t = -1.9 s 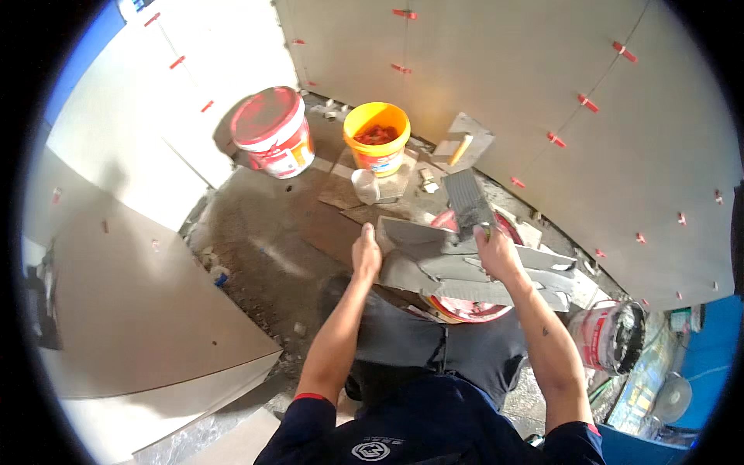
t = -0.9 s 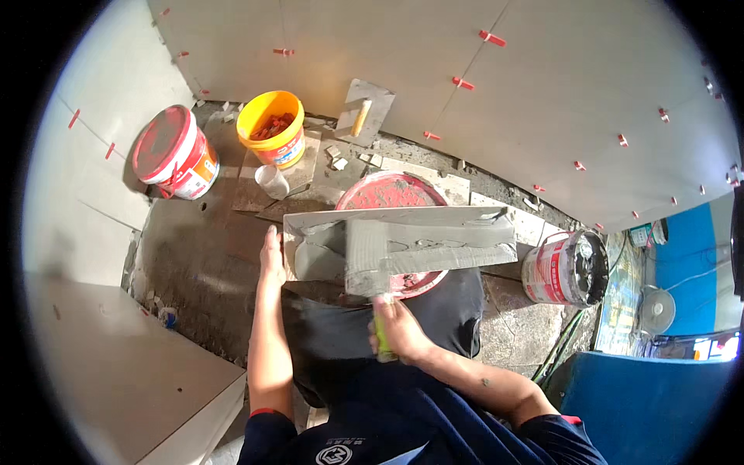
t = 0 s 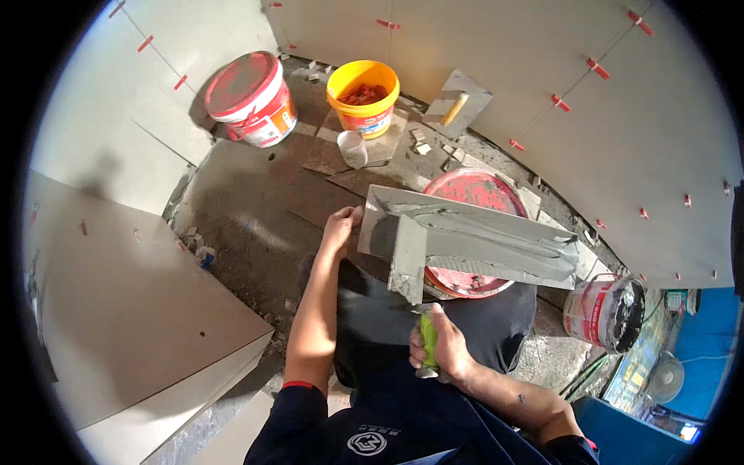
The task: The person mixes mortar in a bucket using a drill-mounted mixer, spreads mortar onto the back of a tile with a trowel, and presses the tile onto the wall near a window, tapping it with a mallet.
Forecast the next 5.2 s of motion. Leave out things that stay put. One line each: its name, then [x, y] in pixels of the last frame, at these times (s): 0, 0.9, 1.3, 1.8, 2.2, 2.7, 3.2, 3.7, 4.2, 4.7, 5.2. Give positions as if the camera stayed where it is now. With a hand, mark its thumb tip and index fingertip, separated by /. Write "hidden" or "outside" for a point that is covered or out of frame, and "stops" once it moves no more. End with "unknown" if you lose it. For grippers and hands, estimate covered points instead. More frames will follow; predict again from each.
green-handled notched trowel: [412, 279] [364, 247] [351, 242] [425, 202] [421, 188] [361, 247] [455, 205] [406, 200] [422, 278] [395, 263] [486, 274]
left hand: [359, 207]/[365, 215] [266, 227]/[280, 228] [263, 242]/[277, 241] [266, 249]/[282, 249] [262, 263]/[278, 266] [265, 271]/[281, 271] [269, 278]/[286, 277] [265, 289]/[282, 291] [265, 293]/[284, 294] [251, 290]/[269, 288] [252, 274]/[268, 275]
right hand: [441, 305]/[422, 329] [388, 286]/[397, 296] [365, 263]/[380, 280] [451, 217]/[464, 229] [444, 204]/[462, 214] [394, 234]/[397, 254] [470, 222]/[484, 233] [439, 221]/[446, 234] [448, 282]/[453, 293] [436, 292]/[432, 303] [495, 318]/[493, 318]

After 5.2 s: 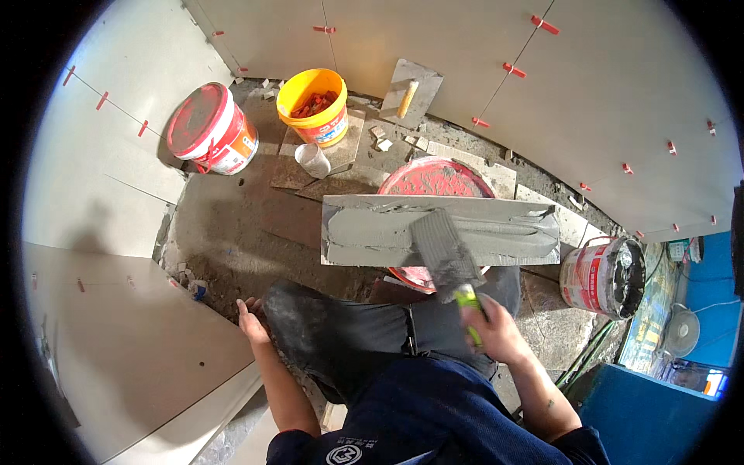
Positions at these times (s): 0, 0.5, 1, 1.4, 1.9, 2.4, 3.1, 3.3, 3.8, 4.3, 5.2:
green-handled notched trowel: [451, 266] [415, 283] [551, 277] [566, 265] [621, 302] hidden hidden hidden hidden hidden hidden
long rectangular tile: [442, 230] [442, 230] [442, 230] [442, 230] [442, 230] [442, 230] [376, 271] [233, 417] hidden hidden hidden
left hand: [237, 300]/[252, 298] [239, 291]/[255, 290] [236, 293]/[251, 290] [228, 284]/[240, 281] [239, 269]/[234, 260] [300, 208]/[309, 222] [122, 243]/[166, 282] unknown
right hand: [466, 311]/[467, 311] [433, 328]/[433, 335] [551, 323]/[551, 324] [573, 294]/[563, 297] [609, 331]/[604, 333] [586, 235]/[579, 241] [593, 217]/[558, 238] [566, 166]/[515, 208] outside unknown

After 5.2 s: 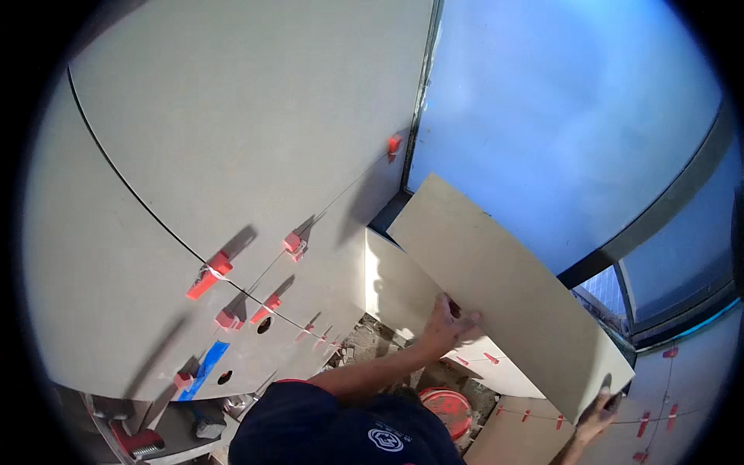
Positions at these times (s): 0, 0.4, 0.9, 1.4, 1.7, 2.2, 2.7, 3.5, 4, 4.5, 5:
long rectangular tile: [511, 296] [490, 280] [479, 270] [477, 268] [474, 267] [471, 264] [475, 271] [472, 264] stops
white rubber mallet: [206, 370] [206, 370] [206, 370] [206, 370] [206, 370] [206, 370] [206, 370] [206, 370] [206, 370] [206, 370] [211, 350]
left hand: [477, 314]/[459, 301] [471, 293]/[449, 281] [463, 280]/[442, 274] [462, 278]/[440, 271] [461, 275]/[442, 270] [454, 282]/[435, 271] [426, 274]/[412, 281] [403, 313]/[401, 308] [308, 401]/[311, 411] [247, 395]/[237, 392] [215, 345]/[217, 345]
right hand: [608, 390]/[612, 385] [584, 337]/[584, 337] [573, 316]/[572, 320] [569, 312]/[568, 317] [567, 310]/[566, 318] [561, 307]/[563, 317] [552, 307]/[558, 323] [480, 332]/[487, 333] [431, 385]/[442, 379] [420, 397]/[423, 385] [424, 405]/[430, 394]

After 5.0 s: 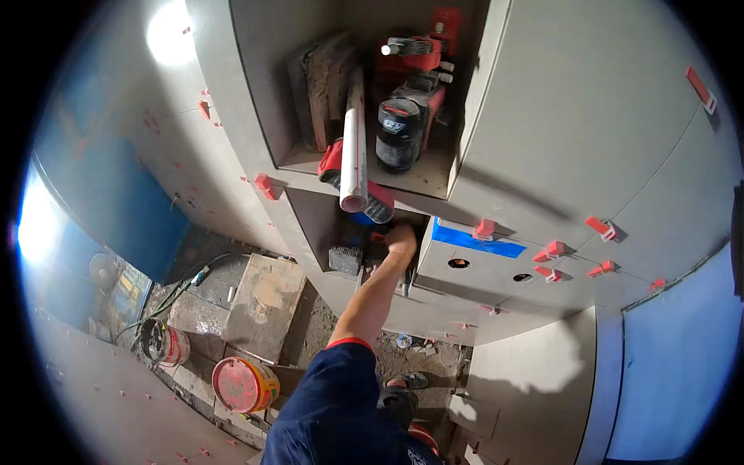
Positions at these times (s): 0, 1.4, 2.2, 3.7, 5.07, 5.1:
white rubber mallet: [406, 232] [617, 464] [624, 437] [635, 393] outside outside
left hand: [408, 234]/[407, 235] [584, 410]/[609, 390] [578, 413]/[602, 391] [596, 360]/[609, 336] [581, 426]/[605, 407] [581, 426]/[605, 407]
right hand: [451, 438]/[460, 437] outside [570, 464]/[576, 462] [588, 421]/[596, 416] outside outside

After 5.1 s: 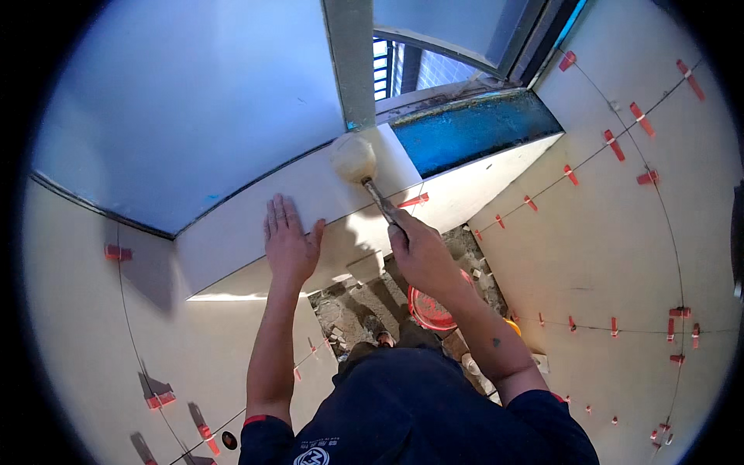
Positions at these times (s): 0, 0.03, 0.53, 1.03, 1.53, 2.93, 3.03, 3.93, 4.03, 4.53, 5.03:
white rubber mallet: [364, 174] [363, 177] [316, 184] [283, 182] [365, 173] [254, 207] [253, 205] [312, 193] [313, 198] [323, 194] [434, 147]
left hand: [320, 223]/[285, 199] [320, 223]/[285, 199] [309, 211]/[280, 194] [308, 207]/[281, 188] [315, 212]/[274, 199] [272, 252]/[217, 251] [273, 252]/[218, 251] [273, 253]/[217, 251] [272, 254]/[217, 251] [329, 230]/[288, 200] [326, 228]/[288, 200]
right hand: [396, 228]/[394, 214] [396, 229]/[393, 214] [385, 236]/[382, 203] [390, 237]/[386, 190] [410, 214]/[400, 201] [257, 243]/[255, 232] [255, 243]/[252, 233] [334, 238]/[327, 224] [337, 241]/[327, 226] [376, 235]/[369, 215] [481, 173]/[466, 166]

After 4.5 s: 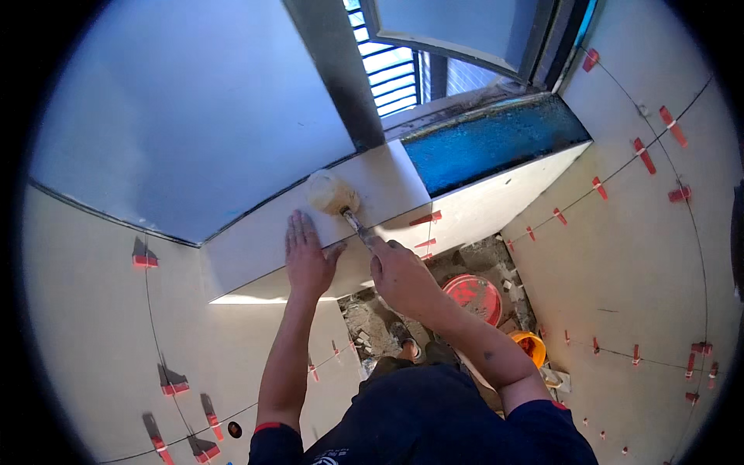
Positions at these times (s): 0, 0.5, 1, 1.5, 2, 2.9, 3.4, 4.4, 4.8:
white rubber mallet: [344, 207] [463, 160] [431, 178] [370, 201] [375, 203] [271, 243] [250, 240] stops
left hand: [341, 247]/[301, 217] [337, 245]/[300, 218] [336, 245]/[298, 219] [337, 245]/[297, 219] [335, 247]/[299, 221] [267, 280]/[230, 278] [265, 281]/[230, 279] [400, 296]/[393, 278] [401, 297]/[398, 296]
right hand: [377, 258]/[372, 237] [487, 194]/[474, 185] [460, 225]/[450, 208] [405, 258]/[402, 238] [412, 254]/[407, 239] [310, 270]/[304, 255] [290, 225]/[280, 215] [504, 417]/[502, 420] [506, 399]/[505, 399]

